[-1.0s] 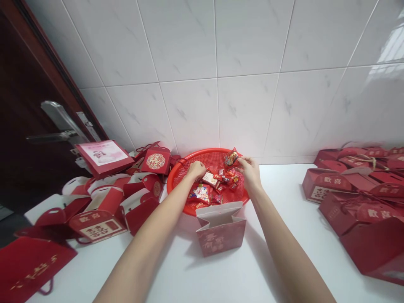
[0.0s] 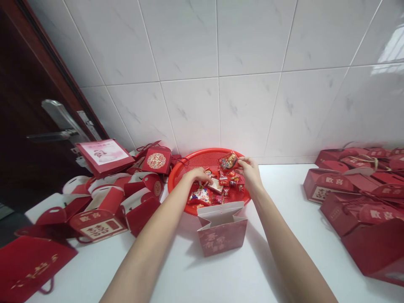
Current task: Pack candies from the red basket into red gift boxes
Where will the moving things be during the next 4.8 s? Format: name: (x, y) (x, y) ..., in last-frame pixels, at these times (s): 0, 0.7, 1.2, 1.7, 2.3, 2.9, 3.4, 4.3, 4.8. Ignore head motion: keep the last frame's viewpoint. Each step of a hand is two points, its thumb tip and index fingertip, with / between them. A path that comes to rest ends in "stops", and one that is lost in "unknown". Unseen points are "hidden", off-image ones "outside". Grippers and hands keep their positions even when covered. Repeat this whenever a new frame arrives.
bunch of red and gold wrapped candies: (230, 161) (229, 165) (230, 167) (230, 169) (233, 166) (231, 170) (227, 175) (233, 171) (233, 170)
left hand: (211, 184)/(205, 181) (207, 175)/(209, 177) (218, 178)/(220, 177) (224, 172)/(222, 172) (225, 190)/(234, 185) (218, 163)/(218, 166) (219, 158)/(214, 164) (215, 171)/(215, 174) (200, 183)/(199, 176)
right hand: (237, 161)/(239, 160) (236, 161)/(238, 160) (236, 159)/(238, 160) (238, 159)/(239, 159) (243, 157)/(245, 158) (238, 159)/(239, 158) (231, 170)/(230, 168) (238, 158)/(239, 157) (237, 157)/(239, 157)

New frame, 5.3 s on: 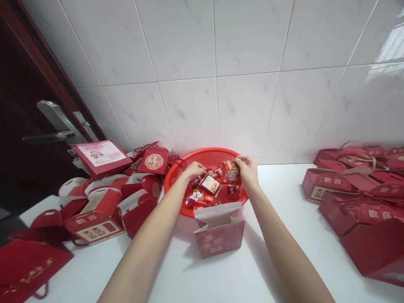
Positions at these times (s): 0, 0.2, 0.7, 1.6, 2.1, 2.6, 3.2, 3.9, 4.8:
bunch of red and gold wrapped candies: (230, 171) (230, 170) (229, 172) (226, 167) (224, 165) (230, 160) stops
square cream and dark red candy packet: (210, 185) (210, 185) (210, 185) (210, 185) (210, 185) (210, 185) (212, 177) hidden (210, 177)
left hand: (206, 174)/(205, 173) (211, 162)/(211, 165) (224, 163)/(223, 160) (221, 201)/(217, 195) (228, 163)/(224, 166) (217, 173)/(218, 177) (214, 188)/(207, 184) (220, 182)/(221, 181) (220, 205)/(237, 199)
right hand: (235, 157)/(237, 158) (235, 157)/(237, 157) (232, 157)/(232, 159) (232, 159)/(236, 157) (225, 156)/(229, 160) (233, 151)/(233, 161) stops

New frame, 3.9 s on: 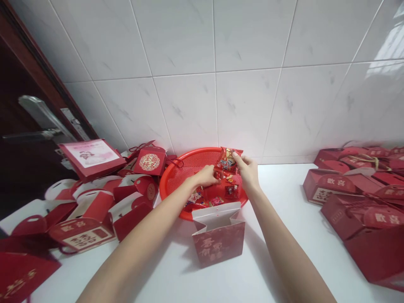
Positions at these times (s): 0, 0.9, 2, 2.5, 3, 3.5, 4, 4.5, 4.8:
bunch of red and gold wrapped candies: (229, 160) (229, 159) (234, 154) (234, 154) (235, 153) (230, 156) (223, 155) (225, 158) (230, 159)
left hand: (219, 184)/(221, 182) (219, 208)/(237, 201) (217, 173)/(225, 166) (216, 167)/(220, 155) (213, 153)/(209, 155) (223, 160)/(219, 154) (225, 161)/(220, 148) (227, 165)/(224, 151) (217, 151)/(216, 146)
right hand: (232, 151)/(234, 163) (232, 151)/(235, 162) (241, 147)/(239, 157) (241, 146)/(242, 159) (240, 147)/(240, 158) (233, 148)/(234, 158) (228, 154)/(230, 160) (225, 157)/(235, 164) (230, 155)/(234, 160)

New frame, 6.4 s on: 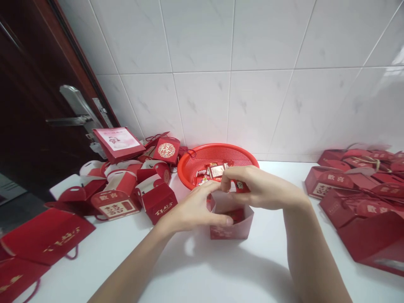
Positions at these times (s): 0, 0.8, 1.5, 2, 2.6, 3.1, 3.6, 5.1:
red floral gift box with gold characters: (231, 219) (231, 217) (225, 204) (228, 201) (228, 209) (233, 210) (234, 214) (222, 241)
left hand: (233, 223)/(235, 190) (231, 209)/(235, 194) (215, 182)/(209, 158) (220, 188)/(215, 163) (224, 195)/(222, 190) (226, 197)/(226, 187) (227, 205)/(223, 211) (243, 186)/(244, 179)
right hand: (235, 195)/(229, 196) (238, 196)/(235, 183) (229, 185)/(226, 171) (233, 181)/(232, 168) (232, 189)/(240, 189) (235, 197)/(247, 194) (241, 204)/(242, 199) (235, 227)/(232, 238)

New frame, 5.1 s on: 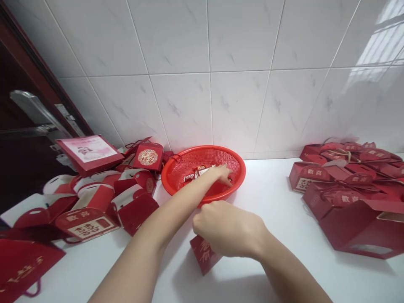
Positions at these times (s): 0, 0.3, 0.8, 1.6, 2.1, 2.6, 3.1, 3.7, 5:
red floral gift box with gold characters: (208, 251) (205, 250) (204, 251) (200, 252) (198, 259) (198, 262) (198, 261) (198, 261) (223, 221)
left hand: (230, 188)/(231, 181) (227, 176)/(224, 174) (219, 184)/(217, 180) (223, 194)/(221, 188) (210, 184)/(207, 181) (205, 204)/(199, 198) (206, 185)/(210, 185) (198, 177)/(202, 179) (208, 201)/(211, 201)
right hand: (220, 235)/(217, 247) (214, 236)/(212, 246) (212, 236)/(210, 246) (211, 245)/(210, 253) (210, 249)/(208, 258) (214, 244)/(208, 260) (211, 250)/(209, 258) (211, 251)/(206, 257) (216, 196)/(226, 199)

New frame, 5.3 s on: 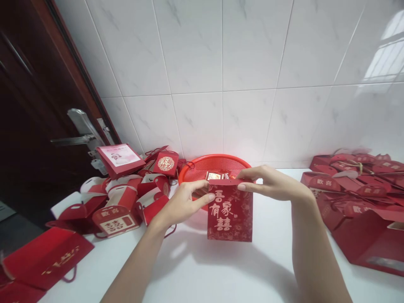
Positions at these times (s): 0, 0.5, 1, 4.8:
red floral gift box with gold characters: (230, 211) (233, 213) (219, 224) hidden
left hand: (216, 195)/(219, 192) (213, 206)/(220, 196) (213, 207)/(211, 213) (41, 245)/(30, 253)
right hand: (237, 186)/(243, 191) (237, 198)/(242, 198) (230, 207)/(232, 207) outside

